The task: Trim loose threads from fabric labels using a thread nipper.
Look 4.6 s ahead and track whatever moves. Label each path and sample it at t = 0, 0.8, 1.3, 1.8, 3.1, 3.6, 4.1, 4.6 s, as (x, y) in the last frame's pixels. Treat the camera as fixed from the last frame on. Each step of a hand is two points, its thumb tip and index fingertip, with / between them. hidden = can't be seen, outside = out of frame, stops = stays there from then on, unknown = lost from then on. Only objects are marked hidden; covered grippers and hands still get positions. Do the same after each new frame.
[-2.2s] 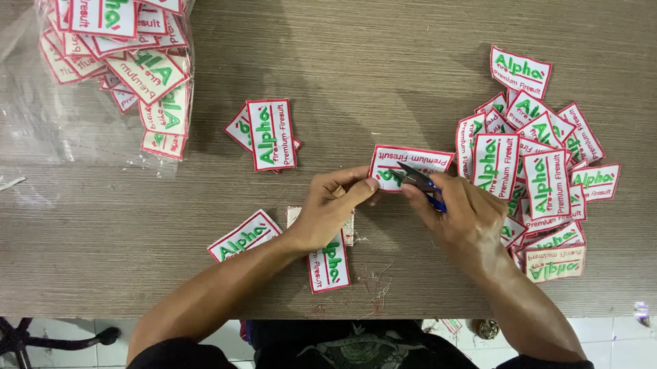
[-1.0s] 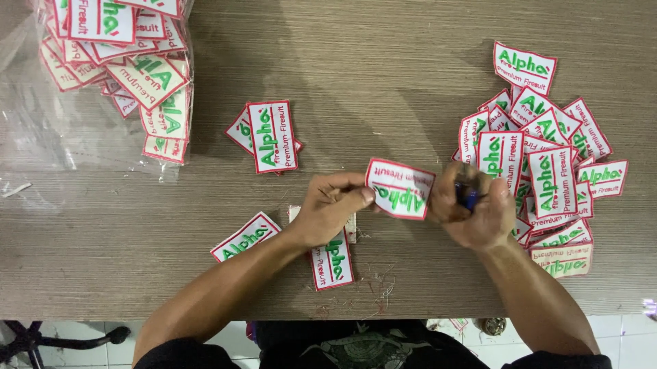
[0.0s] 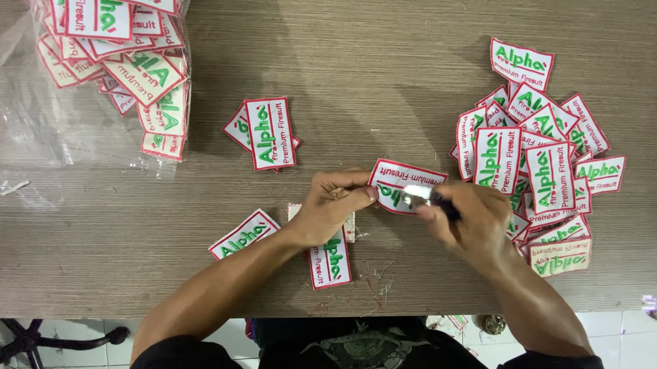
blue-handled thread nipper: (433, 198) (472, 176) (450, 184) (425, 183) (440, 204) (428, 181) (422, 189) (458, 181)
red-bordered Alpha fabric label: (407, 187) (406, 175) (395, 182) (394, 177) (396, 180) (396, 173) (402, 176) (404, 181)
left hand: (382, 193)/(390, 182) (383, 181)/(384, 164) (384, 176)/(382, 160) (381, 173)/(382, 150) (382, 169)/(385, 151) (370, 164)/(374, 150) (373, 166)/(379, 152) (379, 168)/(388, 156)
right hand: (423, 209)/(437, 197) (435, 163)/(441, 171) (424, 183)/(447, 164) (410, 185)/(433, 181) (423, 211)/(440, 202) (412, 182)/(443, 182) (407, 190)/(438, 190) (460, 185)/(450, 196)

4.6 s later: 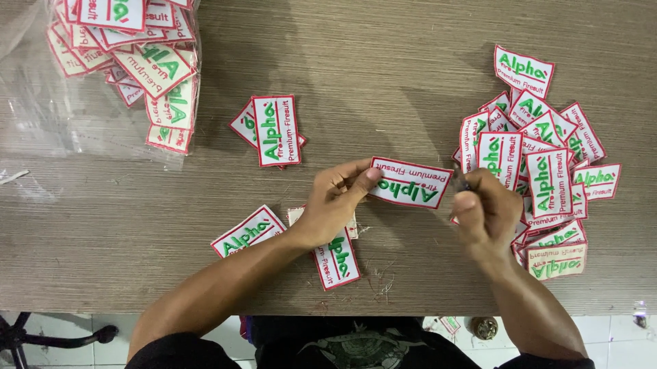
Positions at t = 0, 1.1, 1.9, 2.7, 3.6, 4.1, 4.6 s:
blue-handled thread nipper: (462, 184) (441, 216) (422, 207) (457, 188) (428, 182) (437, 181) (427, 179)
red-bordered Alpha fabric label: (410, 182) (417, 215) (407, 193) (408, 176) (406, 165) stops
left hand: (386, 169)/(393, 158) (395, 199)/(404, 190) (394, 181)/(400, 167) (388, 188)/(388, 156) (397, 176)/(396, 163) (397, 173)/(399, 155) (384, 176)/(393, 157)
right hand: (464, 188)/(453, 199) (419, 207)/(414, 206) (423, 187)/(410, 179) (437, 189)/(456, 181) (412, 185)/(433, 180) (422, 185)/(448, 166) (419, 182)/(437, 167)

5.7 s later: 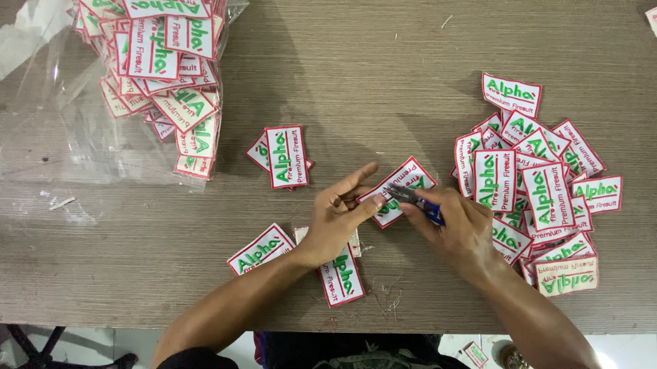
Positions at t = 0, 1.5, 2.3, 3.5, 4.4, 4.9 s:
blue-handled thread nipper: (418, 203) (442, 215) (434, 264) (446, 191) (401, 220) (383, 223)
red-bordered Alpha fabric label: (396, 192) (397, 186) (384, 173) (375, 163) (348, 175) (353, 184)
left hand: (386, 199)/(376, 162) (387, 205)/(390, 187) (375, 191)/(376, 176) (370, 182)/(372, 187) (360, 185)/(361, 196) (366, 189)/(366, 198)
right hand: (408, 203)/(419, 193) (411, 198)/(415, 182) (397, 274)/(415, 260) (439, 195)/(418, 214) (389, 223)/(399, 204) (375, 223)/(389, 213)

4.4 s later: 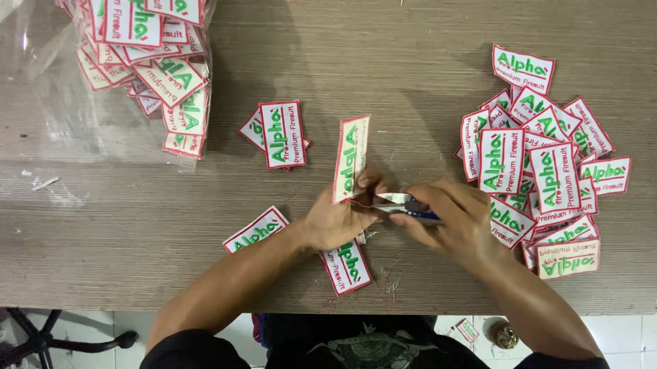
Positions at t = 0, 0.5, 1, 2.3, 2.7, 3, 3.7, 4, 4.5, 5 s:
blue-handled thread nipper: (407, 207) (388, 210) (415, 232) (462, 192) (447, 182) (423, 177) (452, 186) (484, 177) (538, 186) (391, 228)
red-bordered Alpha fabric label: (351, 159) (357, 169) (360, 173) (408, 179) (400, 187) (399, 186) (401, 194) (427, 190) (481, 155) (481, 155)
red-bordered Alpha fabric label: (346, 265) (346, 265) (346, 265) (346, 265) (346, 265) (346, 265) (346, 265) (346, 265) (346, 265) (343, 226)
left hand: (364, 170)/(365, 182) (371, 174)/(371, 184) (381, 192)/(377, 196) (395, 193)/(395, 190) (386, 195)/(388, 185) (386, 192)/(390, 180) (378, 194)/(388, 180) (378, 184)/(391, 167) (286, 155)/(343, 143) (343, 153)/(370, 149)
right hand: (394, 210)/(405, 191) (380, 211)/(395, 200) (403, 238)/(410, 226) (432, 181)/(431, 185) (456, 195)/(439, 170) (420, 187)/(432, 154) (425, 178)/(426, 179) (452, 167)/(456, 167) (509, 150)/(515, 152) (370, 223)/(376, 218)

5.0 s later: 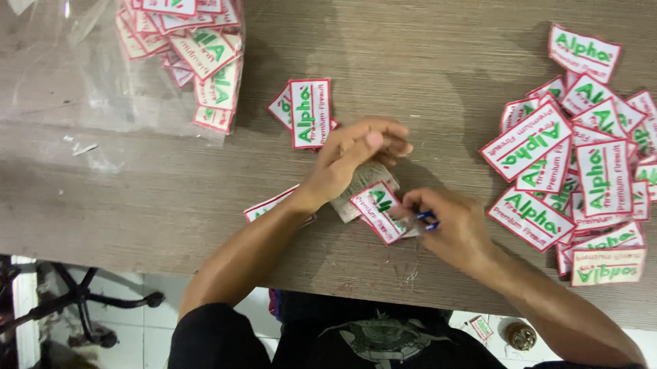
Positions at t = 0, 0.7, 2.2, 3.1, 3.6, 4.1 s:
blue-handled thread nipper: (421, 218) (475, 206) (472, 204) outside outside (475, 198)
red-bordered Alpha fabric label: (381, 212) (430, 185) (430, 181) (612, 112) outside hidden
red-bordered Alpha fabric label with cream backing: (359, 192) (359, 192) (359, 192) (359, 192) (412, 225) (457, 168)
left hand: (380, 135)/(409, 132) (414, 222)/(418, 160) (409, 178)/(410, 189) (421, 214)/(431, 184) (403, 210)/(402, 197) (406, 145)/(417, 132)
right hand: (398, 211)/(405, 206) (444, 181)/(441, 197) (442, 185)/(442, 196) (606, 125)/(626, 157) (638, 111)/(619, 121) (439, 184)/(449, 172)

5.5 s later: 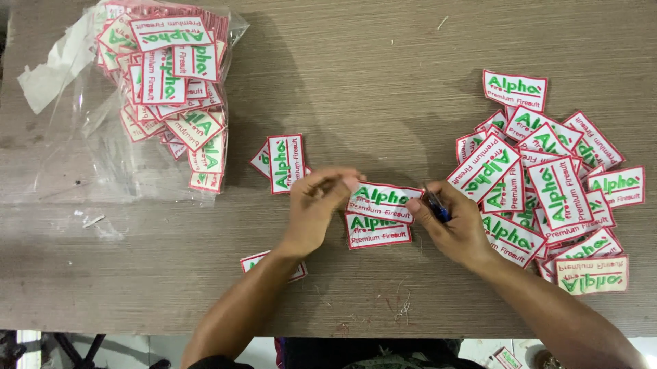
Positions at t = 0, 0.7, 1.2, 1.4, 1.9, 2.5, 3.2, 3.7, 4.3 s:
blue-handled thread nipper: (436, 204) hidden hidden hidden (438, 198) (426, 220) (429, 214) hidden hidden
red-bordered Alpha fabric label with cream backing: (384, 202) (402, 223) (400, 230) (401, 229) (388, 247) (396, 233) (390, 215) (388, 231) (391, 235)
left hand: (361, 181)/(360, 170) (387, 206)/(389, 198) (386, 208)/(386, 198) (382, 208)/(387, 203) (388, 226)/(392, 216) (386, 215)/(389, 207) (378, 213)/(382, 204) (381, 220)/(388, 212) (382, 222)/(389, 217)
right hand: (412, 200)/(419, 201) (418, 201)/(409, 216) (408, 205)/(411, 229) (430, 188)/(418, 211) (416, 204)/(413, 213) (400, 230)/(407, 221) (414, 213)/(408, 211) (431, 207)/(437, 233) (428, 207)/(436, 233)

